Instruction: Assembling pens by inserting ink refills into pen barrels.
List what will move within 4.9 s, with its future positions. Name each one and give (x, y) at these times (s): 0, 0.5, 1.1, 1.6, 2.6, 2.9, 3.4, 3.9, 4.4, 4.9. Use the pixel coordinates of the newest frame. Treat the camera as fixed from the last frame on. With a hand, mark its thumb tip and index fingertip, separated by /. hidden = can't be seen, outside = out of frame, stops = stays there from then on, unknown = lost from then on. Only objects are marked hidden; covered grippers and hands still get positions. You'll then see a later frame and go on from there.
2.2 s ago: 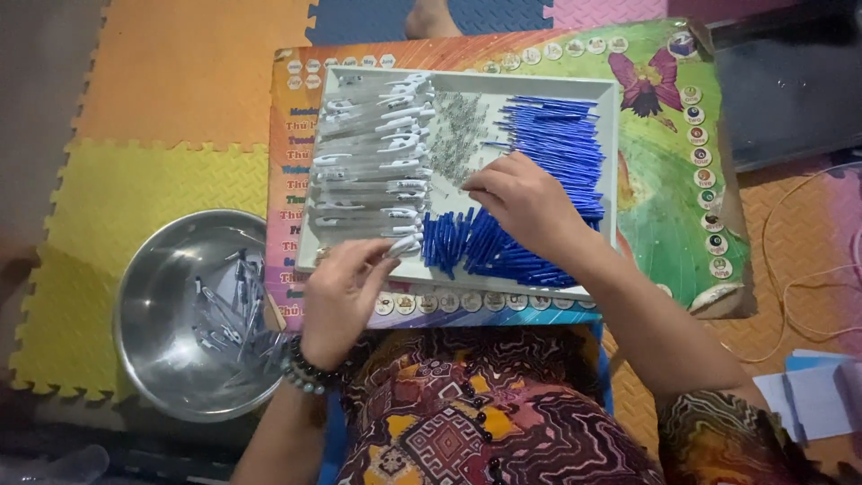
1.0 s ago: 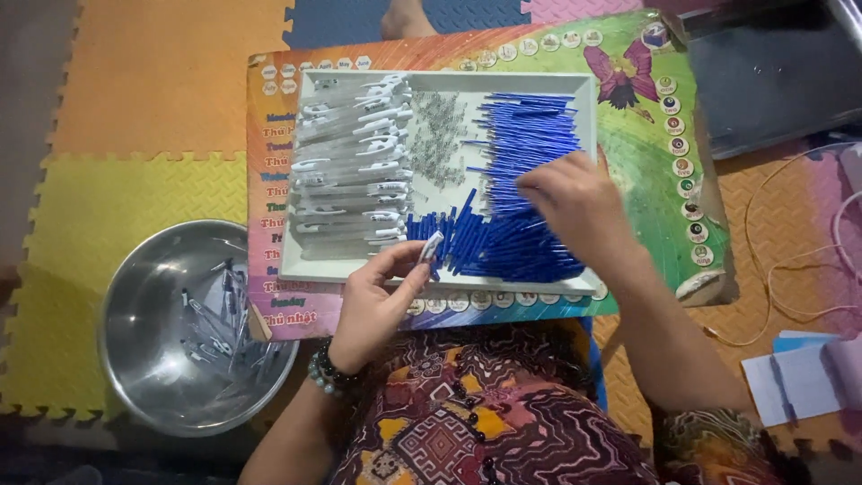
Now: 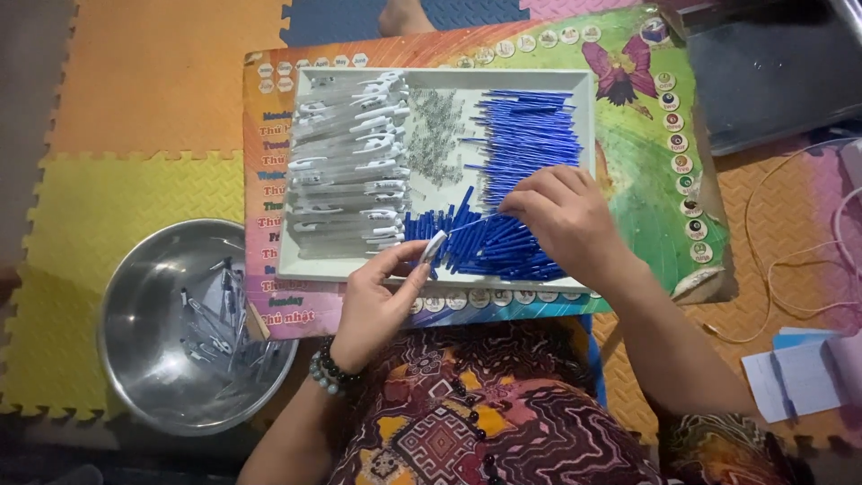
clear pen barrel with white clip: (431, 249) (447, 259) (435, 251) (441, 255) (444, 254) (448, 248) (449, 250) (235, 293) hidden hidden
short blue pen plunger: hidden hidden (499, 208) (482, 224) (466, 234) (469, 222) (468, 224) hidden hidden hidden
left hand: (428, 266)/(431, 242) (439, 276)/(445, 252) (433, 273)/(434, 245) (437, 274)/(442, 248) (436, 273)/(441, 250) (426, 281)/(431, 265) (427, 282)/(433, 267) (222, 313)/(233, 295) (197, 315)/(191, 295) (425, 225)/(419, 197)
right hand: (506, 206)/(502, 205) (488, 207)/(480, 207) (517, 201)/(514, 200) (497, 211)/(493, 212) (467, 234)/(461, 228) (476, 217)/(468, 213) (475, 218)/(471, 218) (460, 207)/(460, 206) (456, 205)/(458, 206) (453, 196)/(452, 188)

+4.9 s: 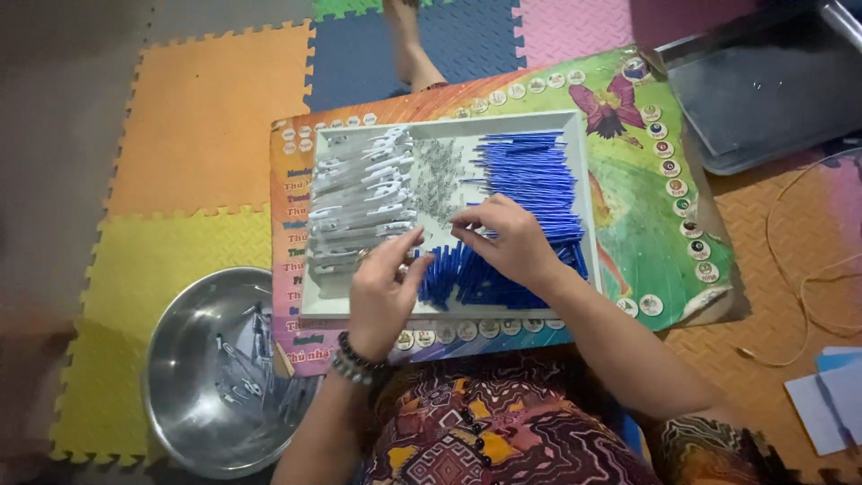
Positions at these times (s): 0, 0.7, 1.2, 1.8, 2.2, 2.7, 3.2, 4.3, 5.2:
small metal spring: (454, 224) (443, 233) (442, 233) (444, 229) (447, 242) (438, 240) (449, 231) (438, 244) hidden
left hand: (429, 258)/(422, 234) (435, 237)/(436, 217) (439, 239)/(444, 225) (440, 241)/(441, 221) (445, 246)/(449, 232) (435, 245)/(435, 238) (382, 264)/(383, 242) (396, 279)/(398, 258) (412, 289)/(408, 267)
right hand: (454, 230)/(452, 224) (446, 234)/(446, 230) (450, 234)/(447, 232) (451, 234)/(447, 228) (453, 238)/(455, 237) (444, 243)/(442, 239) (448, 233)/(446, 230) (447, 240)/(444, 239) (517, 213)/(514, 213)

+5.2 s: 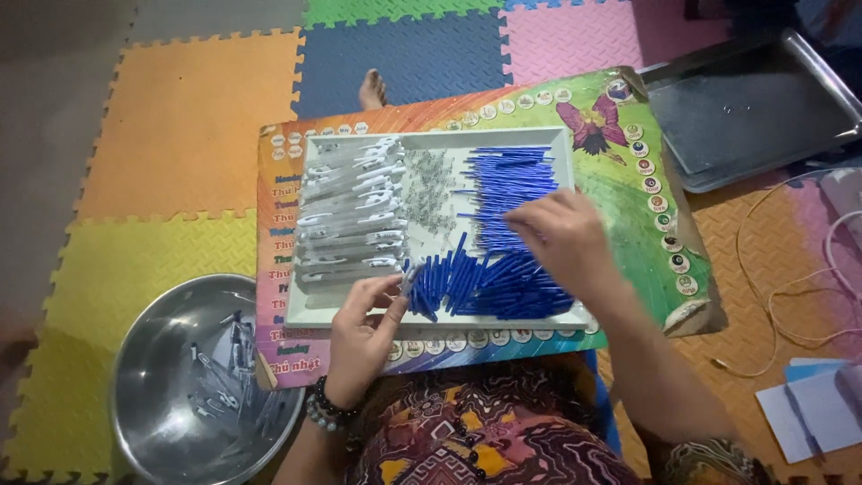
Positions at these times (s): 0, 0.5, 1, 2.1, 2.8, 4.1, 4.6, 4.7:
clear pen barrel with white clip: (405, 280) (416, 270) (423, 274) (360, 274) (380, 275) (429, 294) stops
thin blue ink refill: hidden (517, 239) (472, 249) hidden hidden hidden hidden hidden
left hand: (403, 298)/(400, 275) (405, 301)/(409, 274) (408, 301)/(414, 274) (366, 288)/(357, 255) (386, 292)/(347, 223) (432, 325)/(431, 270) (428, 319)/(434, 282) (424, 318)/(433, 288)
right hand: (509, 225)/(506, 224) (532, 228)/(537, 223) (495, 242)/(493, 237) (430, 307)/(438, 293) (458, 261)/(450, 240) (456, 243)/(458, 214) (448, 252)/(449, 224) (450, 247)/(450, 228)

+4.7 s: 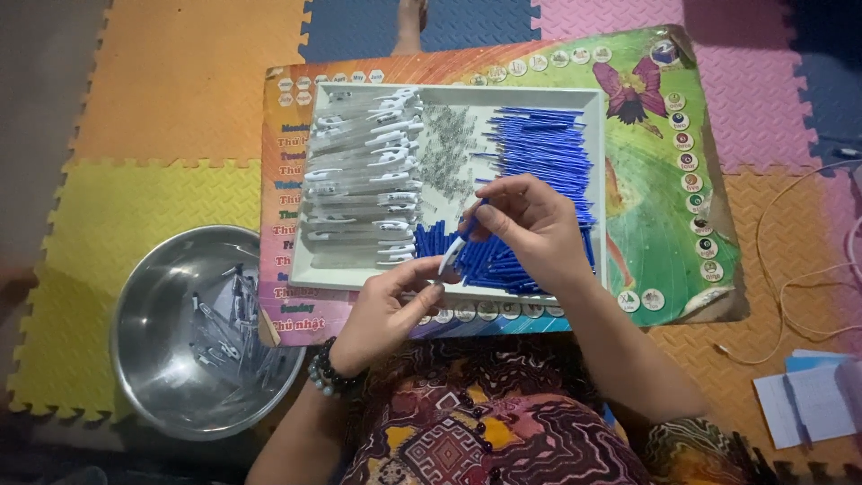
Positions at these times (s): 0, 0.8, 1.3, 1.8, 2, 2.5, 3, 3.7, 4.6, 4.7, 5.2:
clear pen barrel with white clip: (448, 257) (447, 257) (447, 259) (278, 271) (220, 308) hidden hidden hidden hidden hidden hidden
clear pen barrel with white clip: hidden hidden hidden hidden hidden hidden hidden (401, 232) (437, 199) stops
short blue pen plunger: (473, 220) (462, 230) (461, 235) hidden hidden hidden hidden hidden hidden hidden hidden
left hand: (439, 288)/(450, 258) (435, 288)/(446, 258) (437, 291)/(446, 262) (274, 300)/(279, 272) (210, 327)/(215, 309) (327, 251)/(339, 233) (362, 245)/(376, 226) (392, 243)/(404, 233) (452, 209)/(445, 210) (443, 207)/(436, 206) (442, 214)/(433, 199)
right hand: (474, 216)/(476, 195) (470, 225)/(461, 220) (464, 233)/(459, 232) (488, 180)/(487, 177) (468, 197)/(475, 199) (470, 214)/(476, 209) (464, 202)/(468, 200) (472, 197)/(468, 190) (461, 206)/(460, 185) (465, 206)/(468, 194) (473, 193)/(475, 186)

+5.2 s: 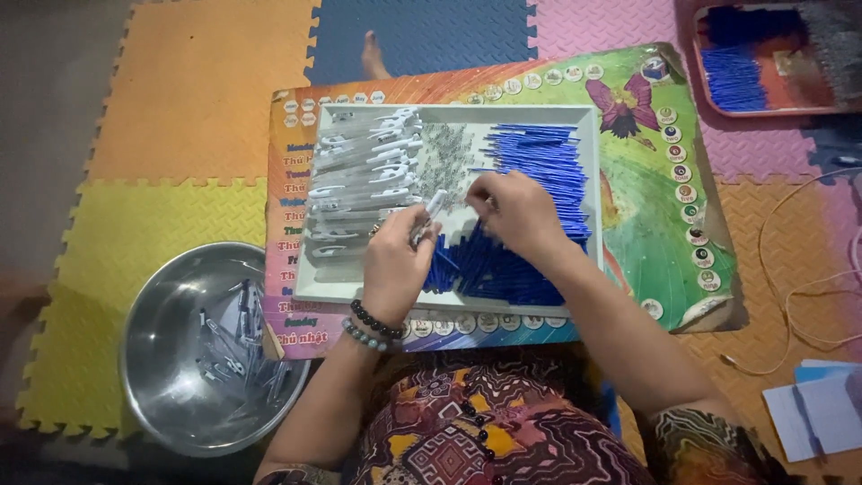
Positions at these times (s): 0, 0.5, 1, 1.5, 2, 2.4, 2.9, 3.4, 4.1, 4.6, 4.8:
clear pen barrel with white clip: (430, 213) (432, 232) (431, 238) (431, 243) (406, 246) (415, 250) (432, 254) (428, 257) (400, 251) (407, 254) (425, 264)
thin blue ink refill: hidden hidden hidden hidden hidden (527, 226) (464, 227) (459, 233) hidden hidden hidden
short blue pen plunger: hidden hidden hidden hidden hidden hidden hidden hidden hidden (449, 234) (448, 209)
left hand: (441, 225)/(431, 211) (439, 245)/(435, 223) (429, 253)/(432, 222) (424, 259)/(430, 227) (405, 258)/(405, 230) (411, 258)/(415, 231) (425, 268)/(430, 244) (423, 273)/(431, 249) (396, 262)/(398, 231) (407, 268)/(405, 234) (423, 276)/(426, 248)
right hand: (471, 204)/(473, 198) (457, 199)/(454, 197) (451, 209)/(452, 211) (446, 223)/(440, 222) (529, 203)/(532, 200) (538, 208)/(542, 207) (486, 222)/(481, 218) (481, 221)/(473, 220) (451, 244)/(435, 214) (457, 227)/(453, 211) (466, 202)/(466, 190)

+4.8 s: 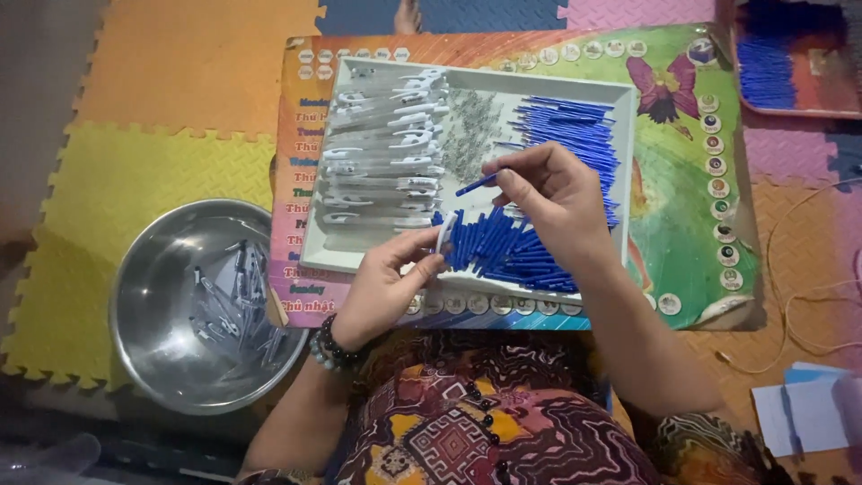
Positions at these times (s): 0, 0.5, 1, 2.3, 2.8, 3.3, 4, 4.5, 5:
clear pen barrel with white clip: (443, 240) (445, 240) (444, 239) (446, 239) (444, 236) (443, 232) (304, 230) hidden hidden
short blue pen plunger: (477, 183) (471, 205) (471, 207) (475, 210) (468, 208) (463, 215) hidden hidden hidden
left hand: (440, 253)/(446, 223) (437, 256)/(448, 228) (432, 256)/(444, 235) (434, 255)/(445, 233) (436, 254)/(448, 233) (424, 252)/(437, 234) (303, 251)/(313, 223) (226, 261)/(211, 243) (344, 228)/(348, 212)
right hand: (497, 177)/(498, 165) (491, 188)/(492, 177) (485, 195)/(482, 184) (488, 201)/(485, 190) (477, 201)/(473, 187) (470, 211)/(467, 207) (492, 183)/(492, 179) (480, 202)/(489, 202) (498, 197)/(490, 191)

